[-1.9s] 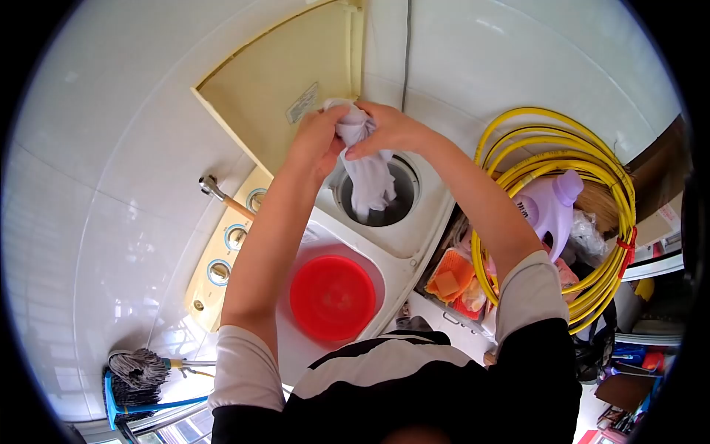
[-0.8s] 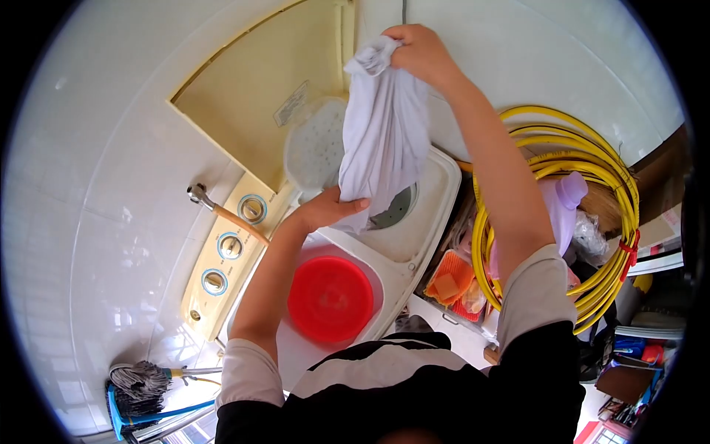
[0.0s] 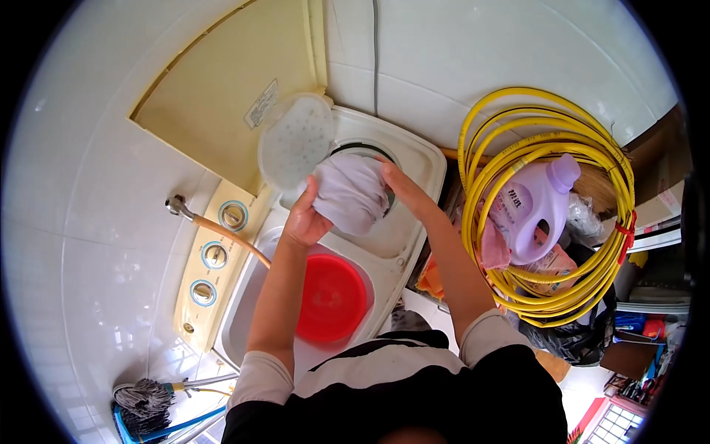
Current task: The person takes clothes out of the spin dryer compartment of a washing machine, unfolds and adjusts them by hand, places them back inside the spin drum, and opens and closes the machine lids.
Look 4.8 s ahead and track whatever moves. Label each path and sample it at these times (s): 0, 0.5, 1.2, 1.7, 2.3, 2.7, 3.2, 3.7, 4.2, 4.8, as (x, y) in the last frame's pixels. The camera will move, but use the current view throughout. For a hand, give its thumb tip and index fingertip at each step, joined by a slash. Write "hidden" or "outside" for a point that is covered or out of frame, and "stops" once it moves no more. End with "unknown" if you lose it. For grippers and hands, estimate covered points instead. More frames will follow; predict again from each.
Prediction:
white garment: (351, 192) (347, 185) (345, 173) (338, 162) (341, 174) (340, 172) (351, 188) (349, 177) (359, 197) hidden
cream-yellow spin dryer lid: (227, 94) (227, 94) (227, 94) (227, 94) (227, 94) (227, 94) (227, 94) (227, 94) (227, 94) (353, 170)
left hand: (308, 176)/(339, 172) (323, 184)/(324, 179) (289, 157)/(300, 124) (299, 157)/(296, 139) (301, 176)/(304, 157) (293, 178)/(292, 163) (315, 200)/(323, 189) (317, 187)/(323, 181) (316, 192)/(317, 182) (300, 220)/(300, 203)
right hand: (383, 164)/(377, 159) (368, 145)/(363, 134) (372, 161)/(354, 142) (381, 121)/(374, 117) (376, 151)/(359, 127) (388, 151)/(373, 140) (381, 170)/(372, 167) (373, 160)/(362, 161) (385, 181)/(373, 179) (485, 164)/(449, 146)

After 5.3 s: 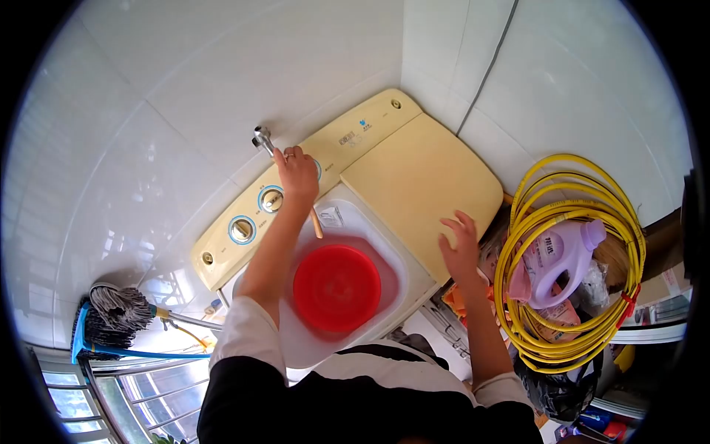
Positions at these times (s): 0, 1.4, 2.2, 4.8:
left hand: (310, 165)/(305, 162) (280, 336)/(279, 338) unknown
right hand: (441, 236)/(446, 219) (412, 233)/(419, 214) unknown

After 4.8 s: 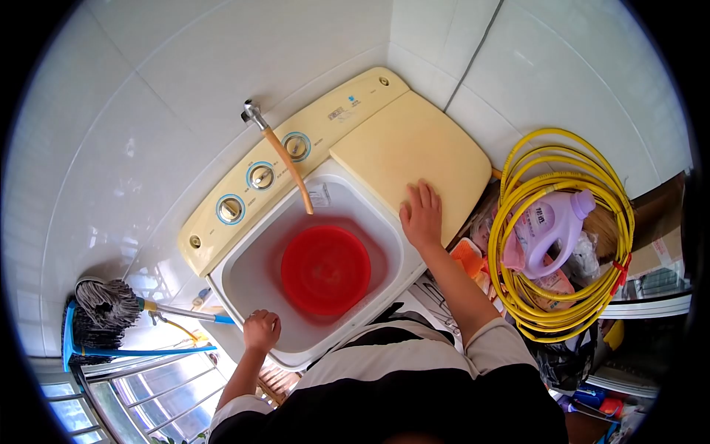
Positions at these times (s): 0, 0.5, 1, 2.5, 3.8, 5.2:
cream-yellow spin dryer lid: (412, 162) (412, 162) (412, 162) (416, 165) (413, 164) (430, 159)
left hand: (276, 320)/(275, 322) (276, 320)/(275, 321) (277, 322)/(276, 322) (396, 220)/(391, 189) (396, 219)/(391, 189) (397, 225)/(394, 207)

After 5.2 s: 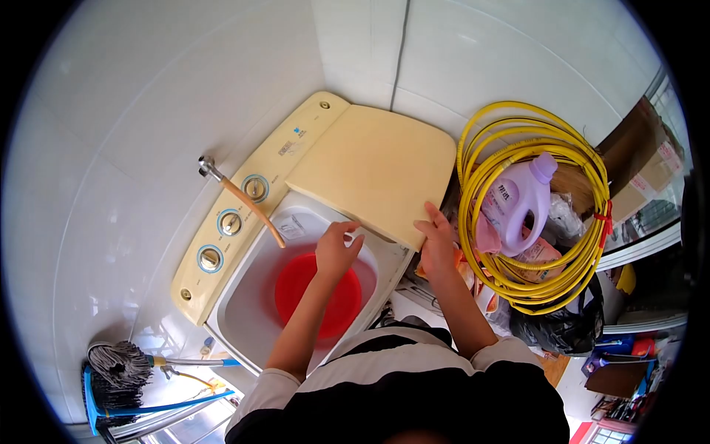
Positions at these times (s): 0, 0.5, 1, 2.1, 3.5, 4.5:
white garment: hidden hidden hidden (368, 194) (350, 199) (365, 164)
cream-yellow spin dryer lid: (377, 170) (306, 78) (293, 74) stops
round perforated white inner lid: hidden (366, 177) (346, 164) (321, 133) stops
left hand: (360, 240)/(354, 223) (294, 148)/(279, 126) (359, 218)/(361, 202) (358, 212)/(352, 213) (360, 210)/(352, 209) (348, 156)/(348, 147)
right hand: (415, 222)/(425, 204) (391, 200)/(408, 177) (361, 158)/(373, 134) (370, 220)/(372, 219) (338, 191)/(341, 195) (388, 158)/(387, 146)

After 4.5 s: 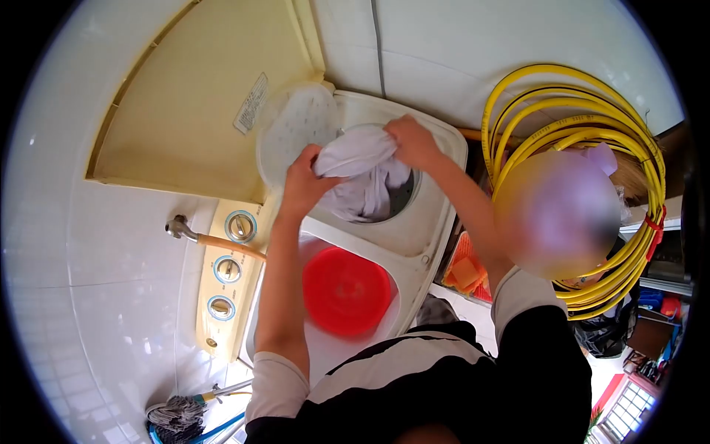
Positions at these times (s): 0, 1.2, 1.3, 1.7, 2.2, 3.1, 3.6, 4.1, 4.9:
white garment: (361, 172) (362, 167) (361, 167) (373, 191) (372, 201) hidden hidden hidden hidden
cream-yellow spin dryer lid: (200, 105) (200, 105) (200, 105) (200, 105) (205, 116) (366, 188) stops
left hand: (335, 171)/(332, 157) (330, 176)/(331, 166) (329, 173)/(331, 162) (347, 198)/(351, 190) (234, 184)/(195, 175) (361, 258)/(359, 240) (383, 262)/(363, 241) stops
right hand: (390, 152)/(386, 135) (381, 151)/(374, 142) (379, 151)/(373, 143) (395, 183)/(384, 173) (414, 201)/(407, 190) (423, 266)/(431, 239) stops

